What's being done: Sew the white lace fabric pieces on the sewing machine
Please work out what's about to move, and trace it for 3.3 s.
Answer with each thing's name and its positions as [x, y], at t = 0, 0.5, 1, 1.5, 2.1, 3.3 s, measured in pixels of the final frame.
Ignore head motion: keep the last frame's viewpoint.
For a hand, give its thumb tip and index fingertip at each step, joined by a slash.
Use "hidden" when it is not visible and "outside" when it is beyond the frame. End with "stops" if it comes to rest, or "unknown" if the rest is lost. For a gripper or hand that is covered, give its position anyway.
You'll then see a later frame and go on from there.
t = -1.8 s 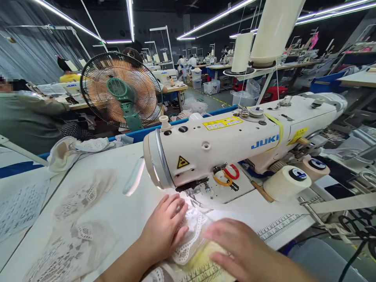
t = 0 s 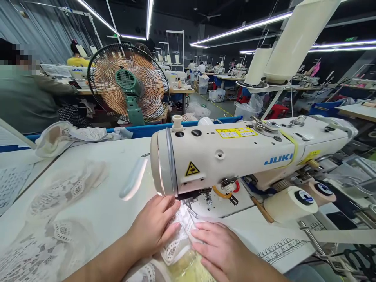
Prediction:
white lace bra piece: [177, 241] [168, 244] [154, 235] [152, 234] [145, 243] [133, 247]
left hand: [177, 221]/[182, 205] [174, 224]/[183, 212] unknown
right hand: [203, 266]/[191, 250] [202, 267]/[192, 251] [199, 277]/[192, 256] [200, 272]/[191, 257] stops

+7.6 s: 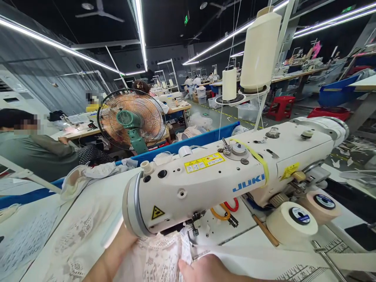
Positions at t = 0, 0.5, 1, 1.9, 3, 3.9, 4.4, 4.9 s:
white lace bra piece: [160, 257] [158, 279] [160, 279] outside outside [171, 269] [167, 263] [169, 262]

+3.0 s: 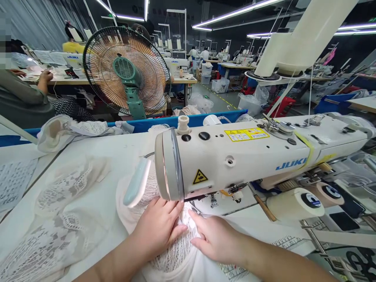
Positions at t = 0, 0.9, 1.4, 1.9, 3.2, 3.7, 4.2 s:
white lace bra piece: [173, 243] [175, 230] [170, 225] [174, 224] [180, 229] [185, 227] [185, 212]
left hand: [183, 224]/[183, 203] [163, 242]/[168, 205] [156, 214]/[161, 195] [159, 202]/[159, 189] [172, 215]/[166, 210] [180, 218]/[186, 209] [189, 227]/[195, 224]
right hand: [192, 245]/[188, 211] [201, 243]/[193, 220] unknown

